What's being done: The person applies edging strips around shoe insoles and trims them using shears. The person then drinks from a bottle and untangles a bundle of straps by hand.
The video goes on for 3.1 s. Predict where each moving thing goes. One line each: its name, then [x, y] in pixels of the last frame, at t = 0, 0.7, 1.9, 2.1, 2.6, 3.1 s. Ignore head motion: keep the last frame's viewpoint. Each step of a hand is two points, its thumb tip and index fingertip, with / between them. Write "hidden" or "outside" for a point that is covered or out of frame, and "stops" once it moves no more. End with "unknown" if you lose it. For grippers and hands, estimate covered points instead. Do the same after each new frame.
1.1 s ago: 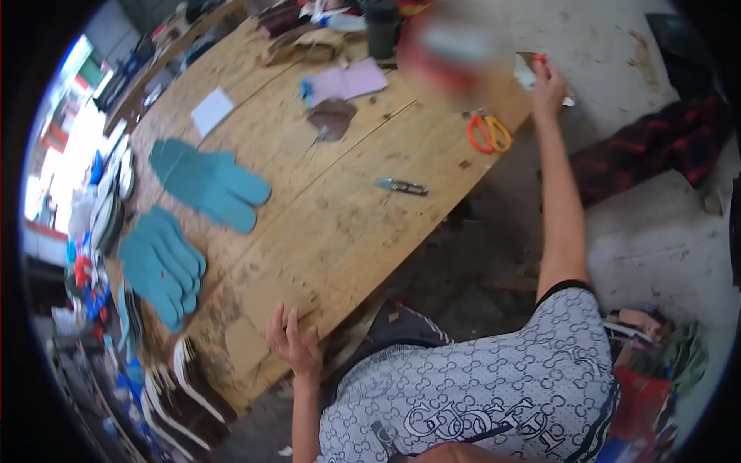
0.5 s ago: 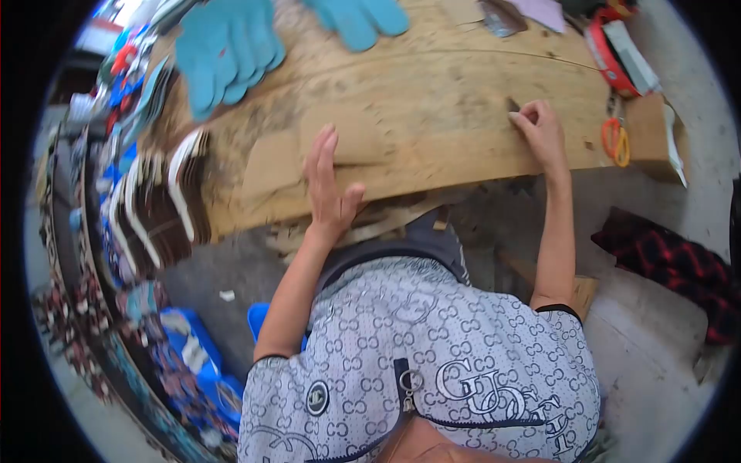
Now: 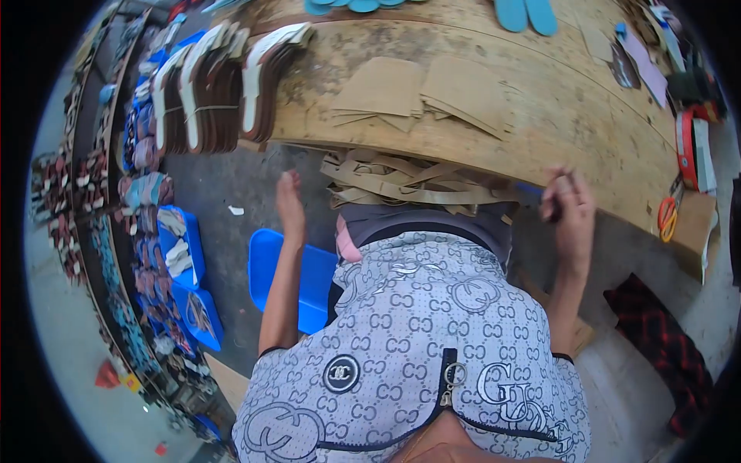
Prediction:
small metal thread snips: [556, 208] [390, 191] [314, 220] [392, 270] hidden hidden
bundle of tan straps: [411, 185] [354, 180] [323, 175] [342, 164] [680, 134] [701, 221]
left hand: [285, 176]/[289, 170] [292, 196]/[295, 177] [262, 230]/[256, 177] [269, 268]/[269, 191] unknown
right hand: [561, 181]/[550, 173] [391, 202]/[388, 174] [310, 209]/[299, 197] [293, 240]/[272, 163] unknown

